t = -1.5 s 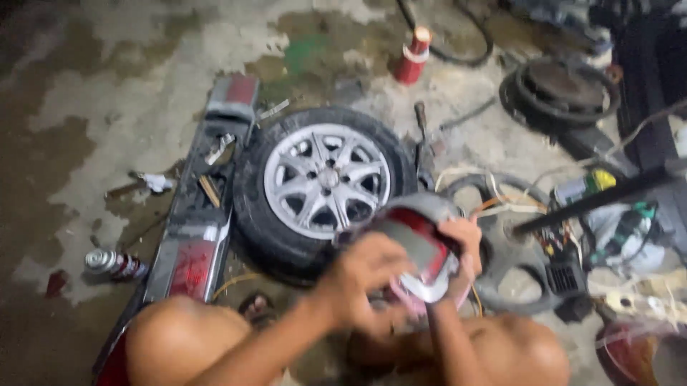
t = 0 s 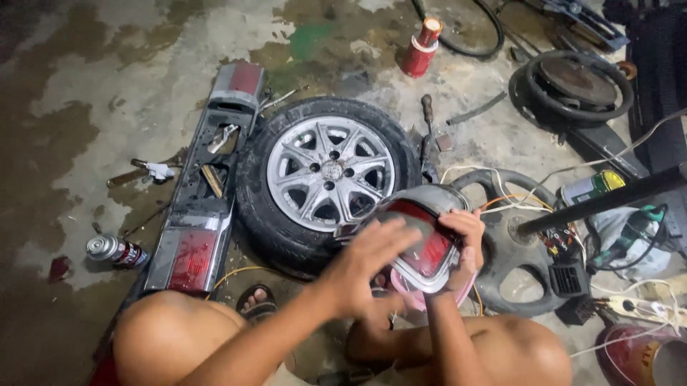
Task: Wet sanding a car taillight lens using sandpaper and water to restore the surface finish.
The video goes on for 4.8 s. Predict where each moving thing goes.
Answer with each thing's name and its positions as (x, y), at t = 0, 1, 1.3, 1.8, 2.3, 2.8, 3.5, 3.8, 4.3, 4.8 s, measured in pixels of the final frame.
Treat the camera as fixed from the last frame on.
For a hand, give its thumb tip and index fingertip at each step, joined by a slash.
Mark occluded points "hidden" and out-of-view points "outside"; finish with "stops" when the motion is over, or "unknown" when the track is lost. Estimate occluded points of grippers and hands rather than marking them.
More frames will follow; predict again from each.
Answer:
gray sandpaper piece: (406, 228) (422, 237) (407, 221) (421, 230) (419, 230) (399, 215) (423, 228) (407, 218) (414, 234) (405, 233)
left hand: (410, 301)/(413, 235) (432, 279)/(438, 239) (457, 295)/(446, 238) (445, 286)/(445, 233) (438, 287)/(445, 237) (413, 235)/(418, 212) (444, 283)/(446, 236) (422, 248)/(431, 215) (451, 316)/(451, 251) (417, 302)/(429, 239)
right hand: (471, 247)/(437, 217) (470, 274)/(471, 215) (471, 273)/(468, 213) (467, 270)/(462, 211) (468, 272)/(462, 214) (463, 266)/(459, 211) (472, 269)/(459, 215) (464, 263)/(460, 210) (465, 256)/(457, 212) (473, 262)/(462, 212)

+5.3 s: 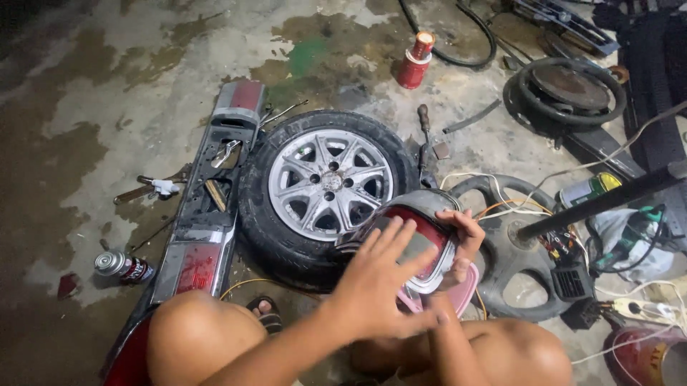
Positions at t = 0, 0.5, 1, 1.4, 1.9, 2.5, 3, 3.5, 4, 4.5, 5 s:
gray sandpaper piece: (405, 242) (408, 241) (401, 237) (403, 241) (406, 244) (407, 239) (399, 236) (397, 237) (383, 222) (392, 225) (397, 226)
left hand: (431, 308)/(429, 239) (422, 314)/(420, 257) (415, 309)/(416, 259) (411, 311)/(414, 264) (416, 313)/(422, 263) (408, 306)/(415, 259) (400, 293)/(405, 249) (394, 295)/(397, 243) (383, 269)/(386, 229) (403, 286)/(405, 235) (411, 301)/(418, 245)
right hand: (464, 258)/(452, 211) (459, 262)/(451, 214) (456, 255)/(451, 212) (461, 260)/(453, 214) (455, 256)/(452, 213) (470, 268)/(454, 221) (474, 262)/(455, 216) (477, 260)/(450, 215) (480, 255)/(454, 213) (480, 262)/(451, 219) (465, 253)/(442, 214)

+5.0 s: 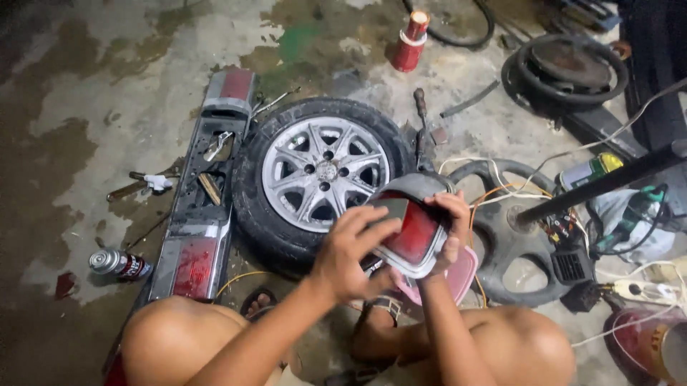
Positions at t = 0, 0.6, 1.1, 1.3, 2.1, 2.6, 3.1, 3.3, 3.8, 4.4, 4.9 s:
red and clear taillight: (412, 224) (407, 221) (399, 219) (396, 212) (390, 211) (394, 216) (398, 221) (394, 219) (398, 215) (406, 223) (407, 225)
gray sandpaper piece: (388, 214) (401, 231) (393, 224) (385, 218) (379, 220) (383, 223) (391, 226) (389, 225) (391, 220) (391, 225) (394, 227)
left hand: (404, 291)/(411, 234) (415, 298)/(413, 242) (413, 275)/(408, 239) (401, 265)/(401, 235) (388, 269)/(388, 236) (390, 275)/(391, 241) (414, 274)/(406, 244) (414, 267)/(407, 240) (413, 264)/(406, 235) (405, 277)/(415, 227) (411, 272)/(422, 222)
right hand: (459, 240)/(435, 199) (456, 236)/(437, 196) (443, 227)/(433, 181) (456, 209)/(460, 180) (423, 262)/(418, 268) (439, 251)/(431, 259) (475, 209)/(465, 222) (502, 180)/(488, 201) (450, 178)/(430, 210) (449, 202)/(438, 172) (448, 205)/(436, 174)

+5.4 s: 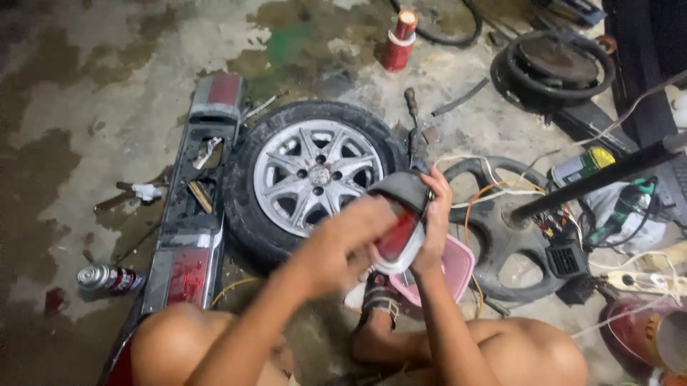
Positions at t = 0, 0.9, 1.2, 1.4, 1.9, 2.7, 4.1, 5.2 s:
gray sandpaper piece: hidden hidden hidden hidden (373, 225) (379, 221) (389, 231) (382, 213)
left hand: (382, 257)/(393, 219) (412, 281)/(408, 222) (407, 268)/(415, 225) (403, 272)/(408, 221) (385, 247)/(395, 217) (375, 280)/(389, 233) (398, 268)/(410, 223) (349, 218)/(386, 205)
right hand: (435, 204)/(419, 178) (442, 201)/(421, 178) (437, 218)/(420, 188) (447, 210)/(425, 186) (444, 216)/(425, 192) (440, 217)/(422, 193) (444, 211)/(418, 193) (453, 207)/(426, 191)

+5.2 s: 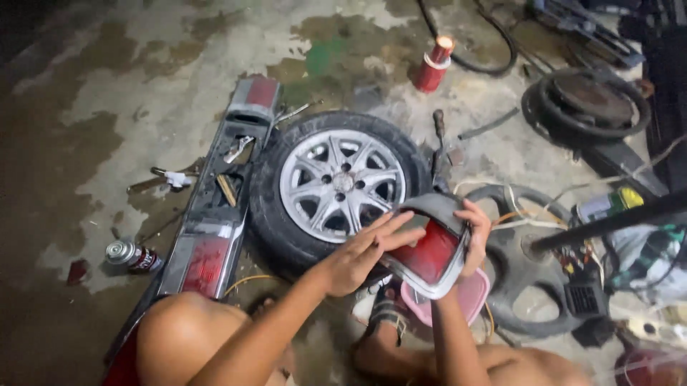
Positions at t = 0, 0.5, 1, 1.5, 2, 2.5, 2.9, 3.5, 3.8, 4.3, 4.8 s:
gray sandpaper piece: (407, 226) (409, 229) (408, 231) (405, 228) (400, 221) (399, 213) (401, 218) (405, 226) (407, 230) (394, 216) (397, 217)
left hand: (376, 227)/(411, 219) (396, 264)/(418, 230) (424, 284)/(434, 250) (399, 304)/(421, 247) (410, 277)/(426, 236) (408, 258)/(425, 225) (407, 252)/(423, 218) (422, 274)/(430, 232) (422, 270)/(434, 234) (405, 253)/(416, 217) (423, 264)/(433, 241)
right hand: (477, 228)/(450, 209) (474, 227)/(451, 208) (471, 228)/(452, 208) (471, 228)/(450, 214) (475, 232)/(450, 214) (472, 227)/(447, 209) (442, 239)/(461, 212) (473, 226)/(450, 207) (450, 242)/(454, 210) (474, 232)/(449, 212) (466, 228)/(444, 212)

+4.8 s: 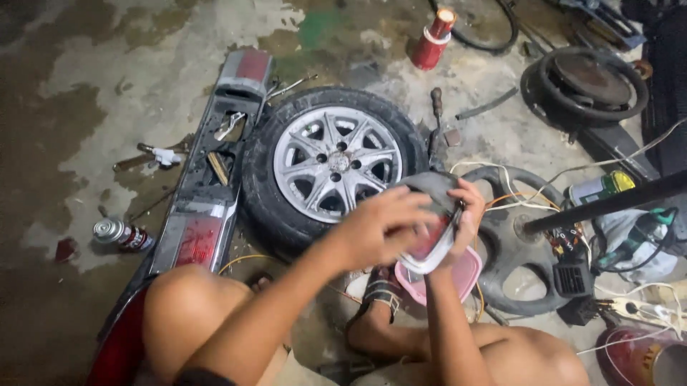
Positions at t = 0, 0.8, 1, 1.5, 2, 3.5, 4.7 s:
gray sandpaper piece: (400, 202) (405, 204) (398, 205) (401, 223) (405, 220) (411, 229) (403, 226)
left hand: (426, 249)/(435, 226) (408, 266)/(425, 220) (401, 264)/(417, 219) (413, 286)/(424, 231) (397, 268)/(409, 224) (417, 290)/(418, 246) (410, 288)/(422, 236)

